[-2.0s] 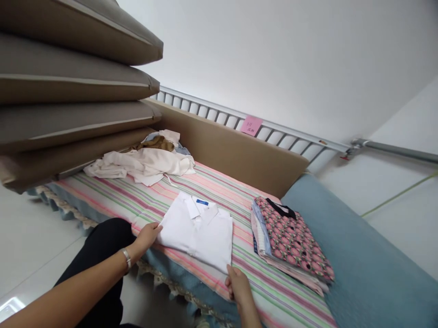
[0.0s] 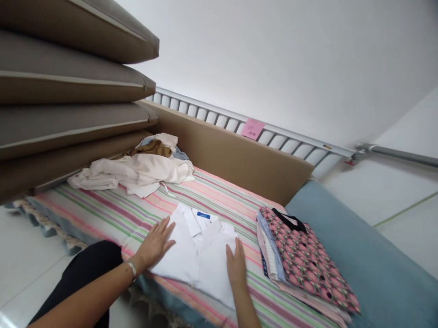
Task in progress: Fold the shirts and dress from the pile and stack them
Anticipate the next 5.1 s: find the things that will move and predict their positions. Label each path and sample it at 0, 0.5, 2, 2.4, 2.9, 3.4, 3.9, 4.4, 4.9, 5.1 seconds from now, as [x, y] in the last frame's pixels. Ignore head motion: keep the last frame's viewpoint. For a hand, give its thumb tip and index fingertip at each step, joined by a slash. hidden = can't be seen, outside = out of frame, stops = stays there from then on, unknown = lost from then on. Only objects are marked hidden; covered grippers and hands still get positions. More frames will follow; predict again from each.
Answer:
white collared shirt: [198, 252] [198, 252] [196, 241] [219, 232] [305, 236] [297, 250] [306, 256] [306, 252] stops
left hand: [173, 242]/[175, 224] [174, 242]/[177, 225] [182, 217]/[180, 219] [218, 198]/[216, 196] [312, 195]/[308, 192] [303, 213]/[303, 212] [315, 264]/[309, 247] [300, 271]/[306, 257] [164, 247]/[175, 233] [166, 245]/[175, 231]
right hand: [227, 246]/[235, 238] [219, 242]/[226, 234] [226, 246]/[225, 245] [260, 249]/[257, 240] [341, 270]/[346, 270] [327, 271]/[330, 274] [326, 278]/[331, 281] [319, 273]/[322, 267] [311, 256]/[310, 251] [280, 233]/[282, 227]

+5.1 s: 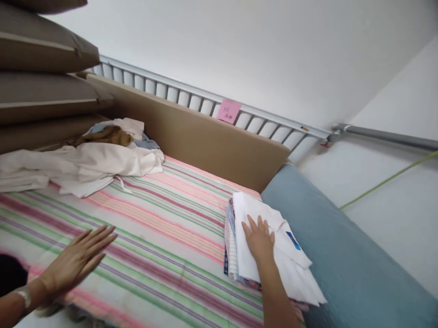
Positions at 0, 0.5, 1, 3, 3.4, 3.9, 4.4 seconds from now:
white collared shirt: [275, 244] [275, 244] [275, 244] hidden [272, 241] [264, 230] [270, 242]
right hand: [245, 226]/[249, 218] [239, 226]/[243, 219] [252, 293]/[242, 271] unknown

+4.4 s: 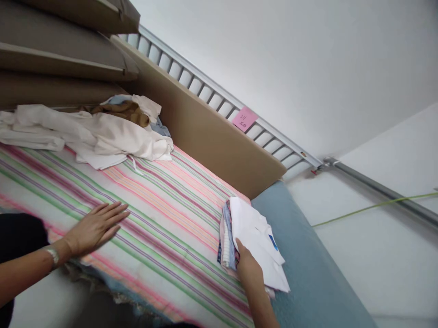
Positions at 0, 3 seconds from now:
right hand: [241, 257]/[236, 241] [283, 277]/[295, 273]

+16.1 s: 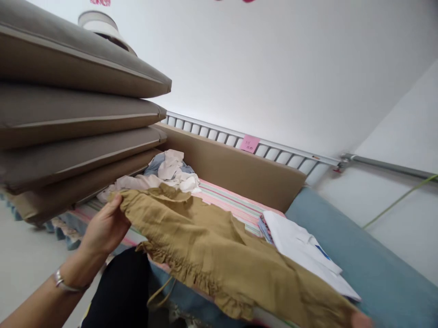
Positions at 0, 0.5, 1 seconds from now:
mustard brown dress: [219, 255] [213, 235] [209, 223]

